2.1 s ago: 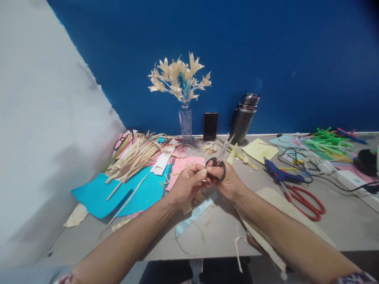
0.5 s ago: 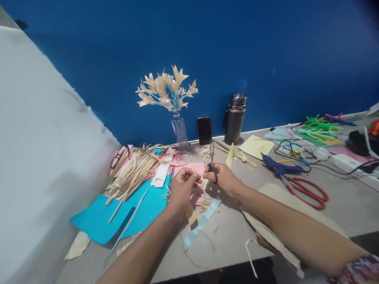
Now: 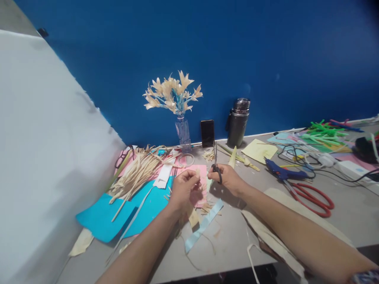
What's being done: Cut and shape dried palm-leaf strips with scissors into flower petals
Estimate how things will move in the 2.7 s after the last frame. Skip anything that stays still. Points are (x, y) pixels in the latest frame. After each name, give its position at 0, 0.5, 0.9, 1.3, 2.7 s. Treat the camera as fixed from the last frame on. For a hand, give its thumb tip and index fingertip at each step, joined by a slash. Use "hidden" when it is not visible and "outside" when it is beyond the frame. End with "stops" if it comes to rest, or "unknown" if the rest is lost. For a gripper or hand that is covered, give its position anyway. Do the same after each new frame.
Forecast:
black-handled scissors: (216, 163) (214, 167) (216, 167) (218, 164) (201, 169)
small dried palm-leaf piece: (195, 175) (207, 183) (207, 184) (207, 183) (198, 172)
left hand: (202, 175)/(197, 179) (209, 186)/(205, 187) (208, 186)/(204, 188) (207, 187)/(204, 187) (203, 175)/(197, 175)
right hand: (206, 176)/(210, 175) (206, 182)/(207, 180) (210, 180)/(208, 179) (213, 175)/(210, 175) (205, 180)/(204, 180)

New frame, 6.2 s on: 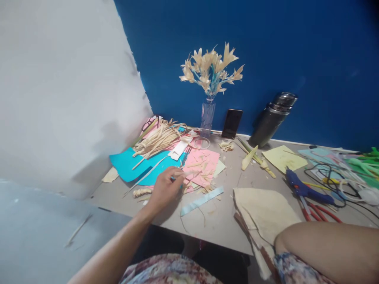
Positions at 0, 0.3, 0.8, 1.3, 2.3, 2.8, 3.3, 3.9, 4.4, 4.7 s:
small dried palm-leaf piece: hidden hidden hidden hidden (210, 157) (212, 161) stops
left hand: (182, 174)/(183, 181) (182, 161)/(186, 159) (205, 164)/(203, 165) (204, 152)/(201, 156) (212, 156)/(209, 155) (209, 161)/(211, 158) (209, 163)/(209, 167) (201, 159)/(203, 161) (210, 169)/(206, 176) (207, 165)/(205, 173)

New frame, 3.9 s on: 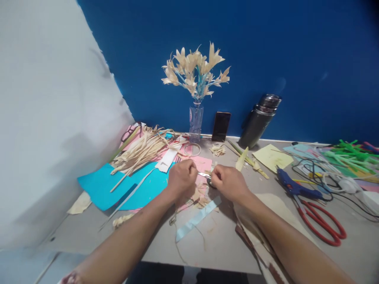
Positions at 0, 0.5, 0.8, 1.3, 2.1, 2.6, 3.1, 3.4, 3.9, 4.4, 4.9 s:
left hand: (194, 170)/(197, 173) (205, 181)/(202, 190) (202, 177)/(200, 187) (203, 177)/(202, 188) (204, 177)/(203, 187) (204, 177)/(204, 187) (204, 178)/(203, 187) (206, 180)/(204, 190) (207, 177)/(205, 188) (203, 174)/(210, 167) (211, 172)/(206, 175)
right hand: (215, 177)/(216, 181) (212, 179)/(212, 184) (218, 174)/(211, 167) (220, 173)/(216, 173) (213, 175)/(209, 175) (215, 176)/(208, 172) (219, 175)/(212, 171) (213, 178)/(212, 181) (213, 178)/(211, 181) (212, 168)/(211, 177) (214, 177)/(215, 179)

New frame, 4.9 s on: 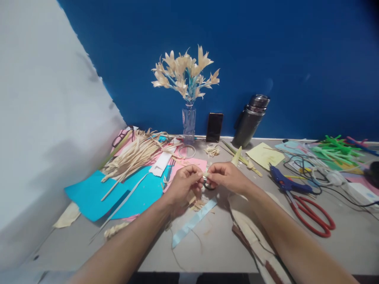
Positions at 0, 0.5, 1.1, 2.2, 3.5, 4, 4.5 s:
black-handled scissors: (205, 181) (205, 181) (203, 178) (198, 176) (202, 169) (196, 174) (196, 175)
small dried palm-leaf piece: (205, 174) (204, 174) (196, 168) (184, 162) (188, 162) (192, 167) (192, 167)
left hand: (204, 174)/(199, 177) (205, 178)/(199, 179) (198, 169)/(193, 170) (186, 162)/(182, 157) (186, 160)/(181, 160) (197, 168)/(190, 171) (196, 167)/(190, 171)
right hand: (207, 178)/(209, 180) (208, 175)/(210, 179) (210, 184)/(211, 182) (200, 193)/(204, 194) (198, 182)/(202, 189) (195, 184)/(196, 192) (194, 187)/(198, 193)

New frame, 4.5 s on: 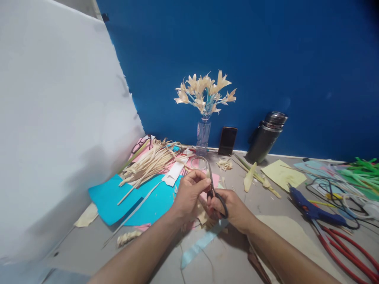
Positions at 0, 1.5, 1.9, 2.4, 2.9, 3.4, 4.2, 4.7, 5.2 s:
black-handled scissors: (213, 189) (212, 189) (213, 190) (215, 187) (237, 174) (237, 176) (235, 178) (233, 174) (222, 180)
small dried palm-leaf piece: (208, 180) (207, 178) (205, 176) (204, 177) (219, 187) (218, 188) (214, 183) (210, 183) (206, 176)
left hand: (213, 180)/(206, 183) (211, 181)/(204, 183) (209, 181)/(203, 183) (208, 181)/(202, 183) (218, 190)/(213, 192) (217, 191)/(212, 193) (215, 186)/(211, 189) (212, 187)/(207, 187) (208, 182)/(203, 181)
right hand: (211, 201)/(212, 208) (210, 203)/(216, 210) (209, 203)/(218, 210) (210, 198)/(217, 207) (222, 189)/(221, 183) (222, 191)/(223, 186) (219, 190)/(222, 185) (220, 187)/(222, 188) (221, 190)/(216, 199)

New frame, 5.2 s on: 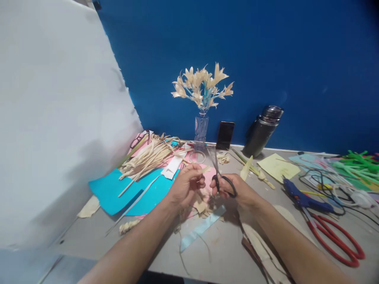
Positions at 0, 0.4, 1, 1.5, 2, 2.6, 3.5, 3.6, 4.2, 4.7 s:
black-handled scissors: (218, 172) (228, 169) (228, 171) (209, 185) (208, 185) (209, 182) (235, 164) (235, 162) (210, 182) (210, 183)
small dried palm-leaf piece: (203, 168) (213, 183) (212, 178) (198, 170) (198, 170) (197, 167) (218, 190) (213, 182) (204, 171) (204, 173)
left hand: (205, 173)/(200, 173) (211, 182)/(207, 181) (210, 176)/(205, 179) (197, 170)/(194, 170) (197, 170)/(194, 170) (199, 170)/(194, 170) (219, 185)/(213, 188) (217, 181)/(212, 184) (206, 171)/(203, 175) (205, 171)/(202, 176)
right hand: (217, 181)/(212, 190) (215, 185)/(217, 180) (213, 182)/(216, 180) (204, 198)/(211, 204) (204, 201)/(214, 206) (203, 197)/(214, 204) (222, 175)/(223, 174) (223, 169)/(222, 174) (203, 190)/(209, 201) (205, 190)/(211, 202)

